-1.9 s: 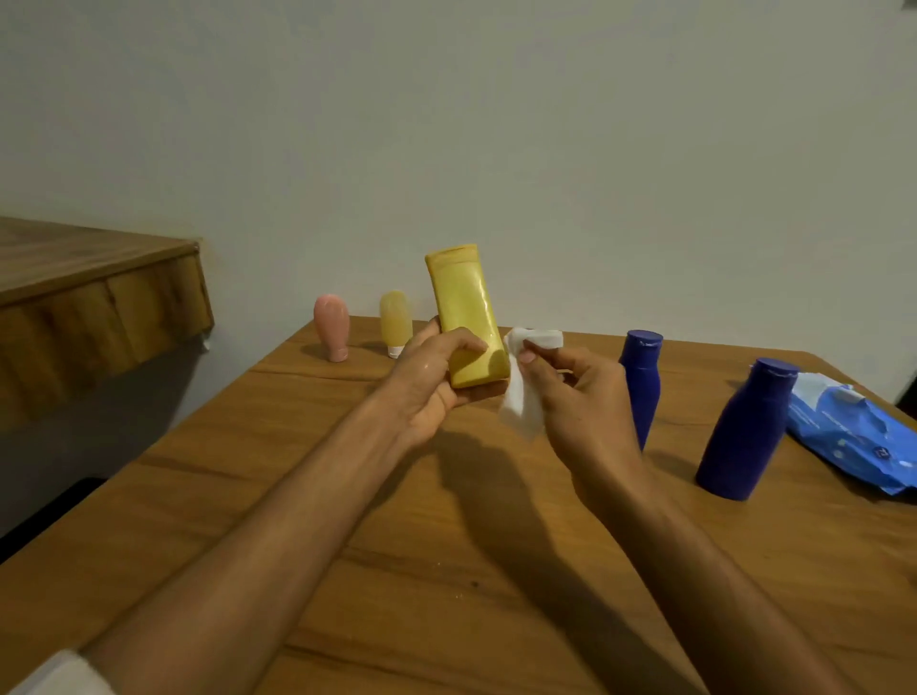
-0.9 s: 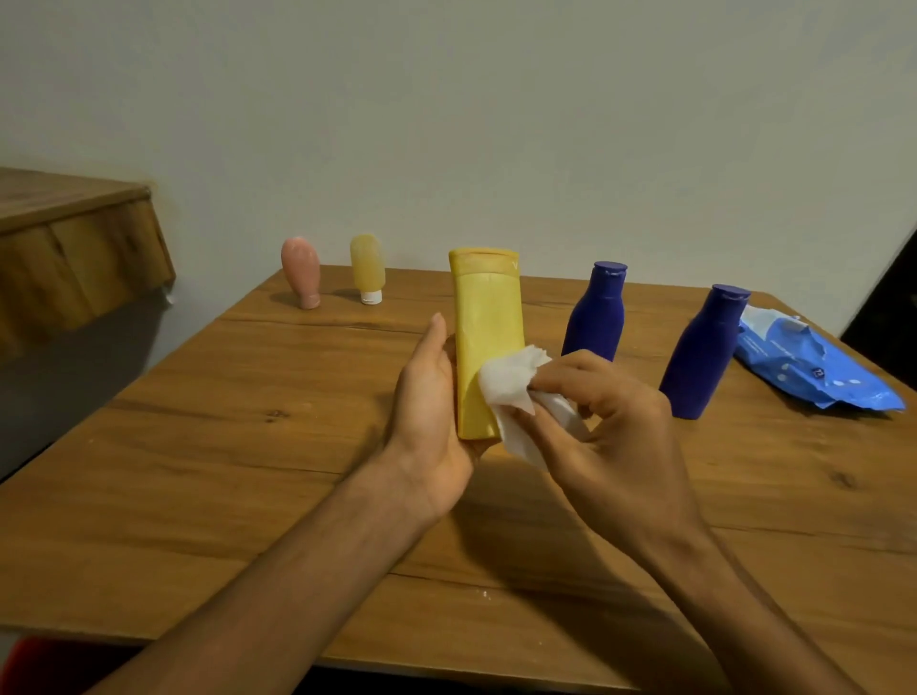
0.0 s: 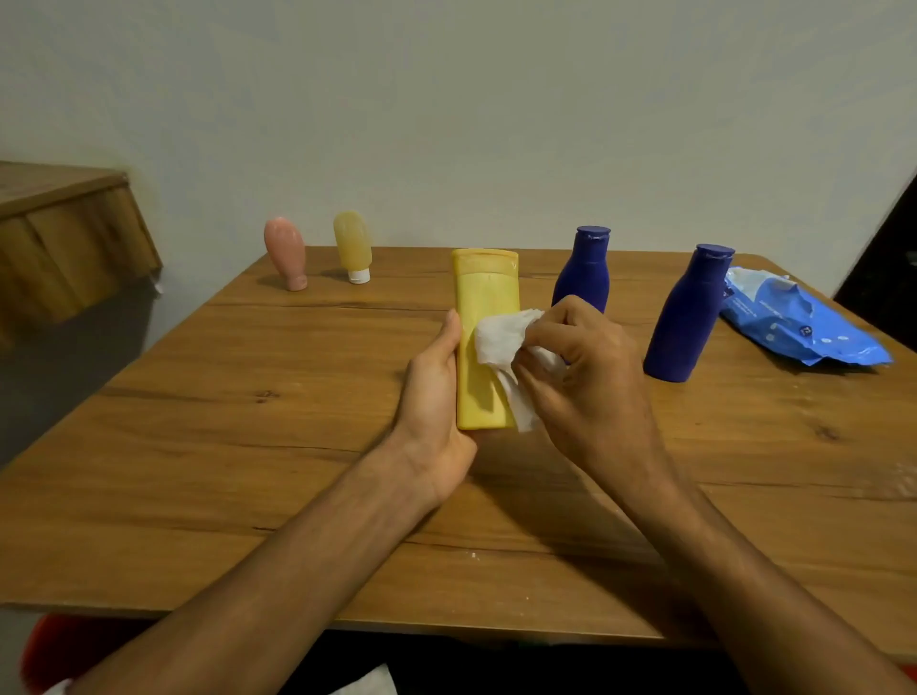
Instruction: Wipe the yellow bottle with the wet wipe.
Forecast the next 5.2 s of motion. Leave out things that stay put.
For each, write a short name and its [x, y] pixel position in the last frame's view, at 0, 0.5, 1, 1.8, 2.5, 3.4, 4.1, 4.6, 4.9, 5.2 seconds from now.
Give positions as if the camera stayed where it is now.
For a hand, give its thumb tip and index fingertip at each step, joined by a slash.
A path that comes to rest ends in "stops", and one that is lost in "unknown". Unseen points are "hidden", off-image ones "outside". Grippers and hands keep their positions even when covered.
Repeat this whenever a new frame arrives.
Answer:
tall flat yellow bottle: [487, 338] [486, 341] [495, 342] [527, 366] [507, 355] [523, 369] [466, 341] [477, 348] [466, 345] [477, 347]
white wet wipe: [510, 358] [512, 372] [499, 388] [551, 332] [522, 366] [559, 335] [510, 406] [521, 382] [500, 393] [493, 395]
left hand: [454, 313]/[513, 324] [457, 316]/[513, 327] [457, 314]/[522, 333] [497, 324]/[554, 342] [478, 322]/[526, 338] [494, 328]/[547, 360] [433, 316]/[501, 334] [447, 320]/[496, 337] [438, 315]/[493, 336] [452, 317]/[495, 341]
right hand: [506, 358]/[508, 356] [506, 369]/[507, 361] [498, 384]/[497, 381] [535, 334]/[544, 333] [510, 363]/[519, 356] [551, 316]/[561, 313] [488, 392]/[495, 383] [499, 362]/[508, 363] [496, 401]/[494, 392] [483, 399]/[484, 388]

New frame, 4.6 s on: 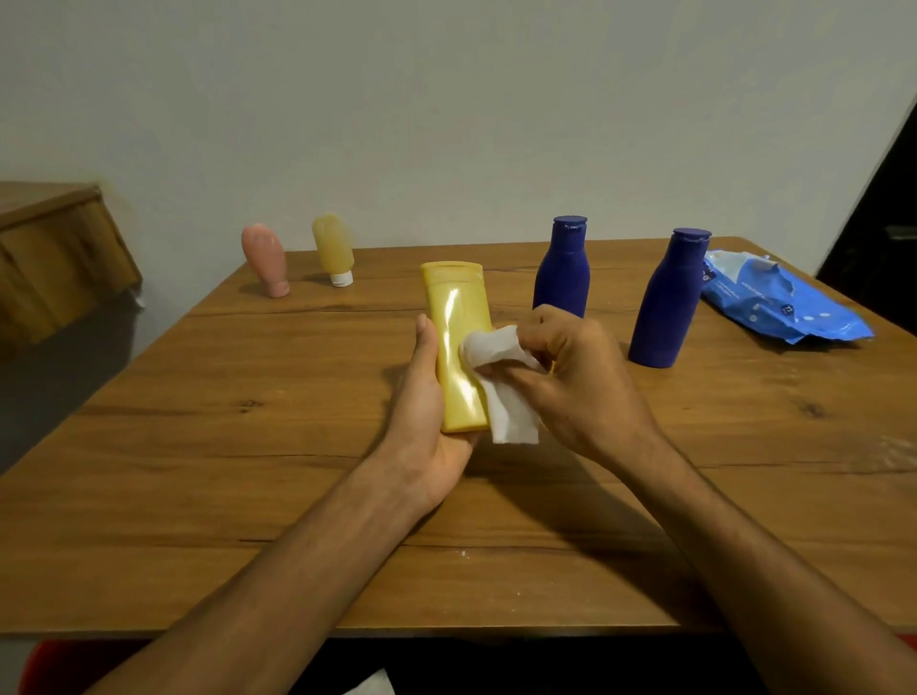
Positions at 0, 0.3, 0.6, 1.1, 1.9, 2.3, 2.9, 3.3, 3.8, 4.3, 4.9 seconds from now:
tall flat yellow bottle: [458, 345] [448, 342] [459, 344] [485, 357] [512, 376] [513, 377] [521, 373] [514, 368] [503, 360] [495, 356] [495, 358]
white wet wipe: [503, 377] [482, 389] [476, 391] [503, 357] [530, 303] [525, 302] [557, 286] [560, 285] [557, 284] [548, 293] [521, 321]
left hand: [426, 318]/[478, 333] [417, 314]/[475, 332] [431, 315]/[477, 337] [452, 326]/[505, 332] [503, 334]/[540, 358] [505, 337]/[542, 366] [509, 331]/[547, 357] [499, 328]/[544, 348] [480, 315]/[534, 324] [476, 311]/[526, 324] [475, 316]/[528, 332]
right hand: [480, 358]/[489, 359] [479, 398]/[477, 388] [465, 396]/[466, 385] [489, 357]/[507, 360] [530, 306]/[534, 302] [527, 309]/[536, 298] [560, 279]/[569, 275] [559, 280]/[570, 275] [558, 280]/[567, 278] [545, 292]/[550, 287] [515, 319]/[525, 320]

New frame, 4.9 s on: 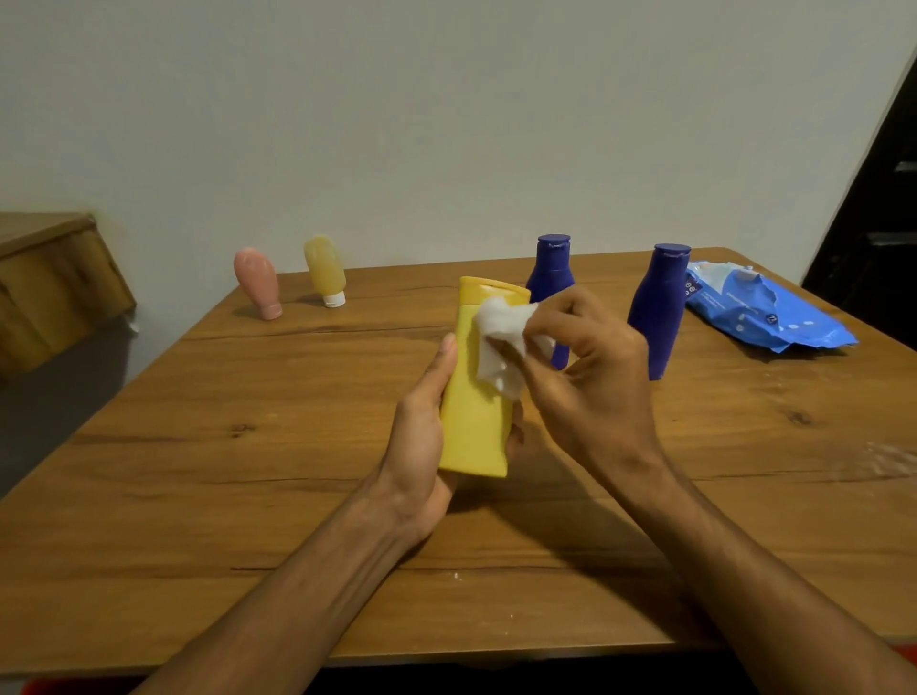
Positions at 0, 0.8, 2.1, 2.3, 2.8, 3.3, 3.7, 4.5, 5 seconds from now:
tall flat yellow bottle: [483, 377] [461, 374] [452, 362] [438, 356] [446, 348] stops
white wet wipe: [506, 340] [470, 392] [461, 404] [456, 431] [475, 390] [494, 372] [496, 373] [473, 419] [457, 412]
left hand: [461, 336]/[515, 350] [433, 337]/[492, 347] [425, 330]/[485, 345] [420, 321]/[469, 337] [428, 313]/[462, 338] [394, 323]/[465, 341] [388, 315]/[463, 325] [405, 333]/[472, 342] [410, 322]/[485, 339]
right hand: [500, 338]/[510, 339] [469, 390]/[472, 392] [447, 409]/[458, 404] [447, 430]/[451, 418] [462, 385]/[466, 376] [484, 359]/[486, 355] [486, 360]/[490, 357] [455, 415]/[460, 404] [456, 418]/[457, 418]

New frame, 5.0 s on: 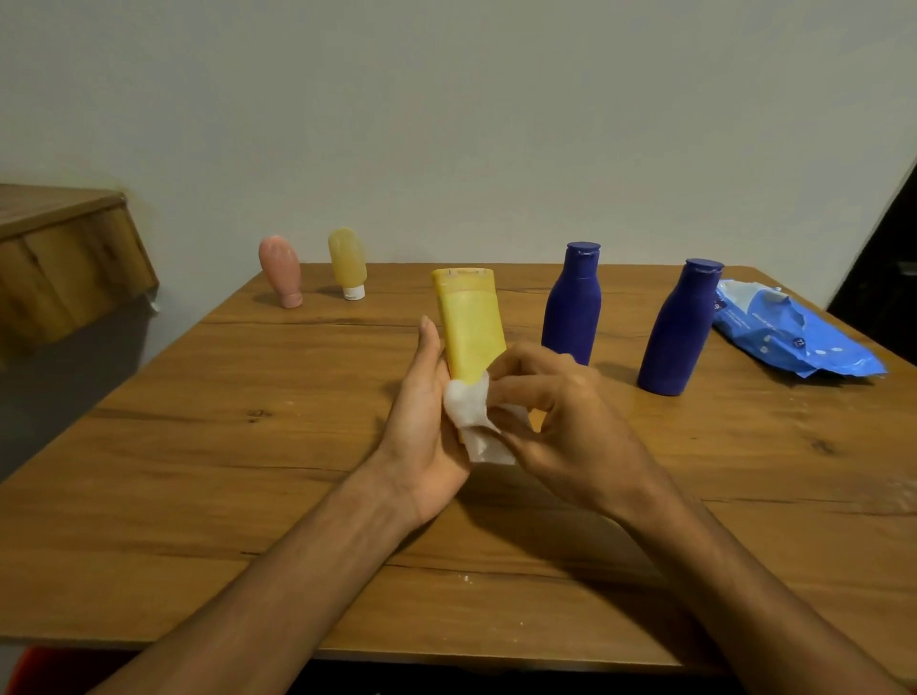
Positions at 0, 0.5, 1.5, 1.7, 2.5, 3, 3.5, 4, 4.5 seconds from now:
tall flat yellow bottle: [473, 351] [501, 365] [465, 352] [466, 352] [480, 362] [486, 364] [501, 369] [513, 377] [520, 384]
white wet wipe: [477, 414] [500, 381] [501, 399] [507, 392] [505, 393] [513, 376] [531, 355] [526, 351] [541, 334]
left hand: [435, 320]/[508, 343] [493, 343]/[537, 350] [433, 332]/[494, 349] [437, 336]/[492, 349] [448, 341]/[502, 355] [454, 340]/[500, 348] [475, 344]/[522, 353] [497, 349]/[540, 358] [510, 356]/[548, 373]
right hand: [476, 420]/[477, 420] [498, 387]/[497, 371] [494, 403]/[497, 394] [499, 391]/[498, 381] [501, 394]/[501, 380] [512, 374]/[508, 358] [535, 353]/[536, 343] [529, 359]/[538, 352] [542, 347]/[545, 341]

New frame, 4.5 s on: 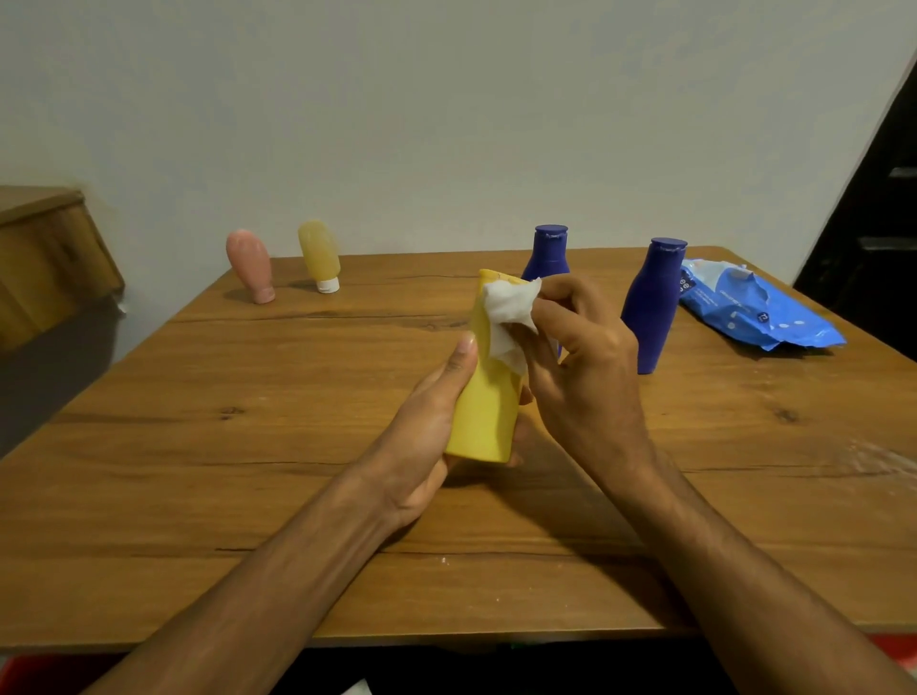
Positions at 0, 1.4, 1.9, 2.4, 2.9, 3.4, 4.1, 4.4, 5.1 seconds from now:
tall flat yellow bottle: [491, 367] [490, 357] [489, 359] [488, 359] [492, 364] [483, 361] [475, 352] [452, 339] [423, 342]
white wet wipe: [510, 317] [545, 292] [546, 291] [520, 307] [522, 306] [468, 343] [501, 326] [470, 368] [502, 328]
left hand: [480, 340]/[519, 355] [472, 327]/[528, 352] [470, 328]/[520, 349] [469, 331]/[518, 344] [473, 336]/[515, 347] [446, 331]/[506, 339] [438, 319]/[501, 328] [417, 320]/[476, 332] [425, 322]/[450, 327]
right hand: [512, 329]/[514, 324] [546, 300]/[544, 279] [544, 300]/[543, 281] [518, 324]/[522, 308] [526, 319]/[527, 309] [477, 352]/[474, 346] [500, 343]/[502, 333] [474, 382]/[478, 378] [503, 340]/[510, 332]

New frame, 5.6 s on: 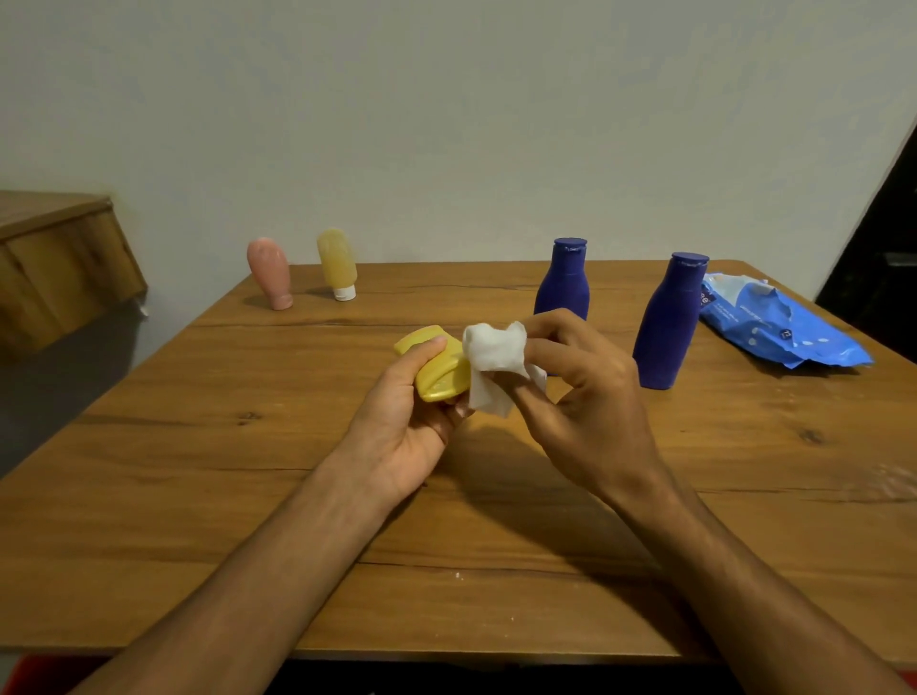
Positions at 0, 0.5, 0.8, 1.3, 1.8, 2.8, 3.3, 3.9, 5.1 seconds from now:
tall flat yellow bottle: [437, 360] [437, 360] [438, 361] [437, 362] [431, 365] [431, 363] [430, 358] [454, 344] [456, 370]
white wet wipe: [496, 361] [462, 400] [455, 407] [456, 406] [487, 382] [491, 372] [525, 340] [539, 331] [498, 357]
left hand: [453, 342]/[458, 341] [466, 351]/[476, 358] [465, 354]/[478, 361] [467, 353]/[474, 359] [458, 350]/[464, 353] [455, 348]/[463, 351] [449, 344]/[450, 339] [488, 360]/[460, 309] [463, 391]/[478, 338]
right hand: [496, 366]/[497, 351] [469, 399]/[479, 395] [459, 405]/[474, 404] [462, 409]/[475, 403] [495, 383]/[506, 383] [496, 372]/[509, 374] [524, 344]/[534, 341] [538, 330]/[546, 324] [493, 355]/[497, 341]

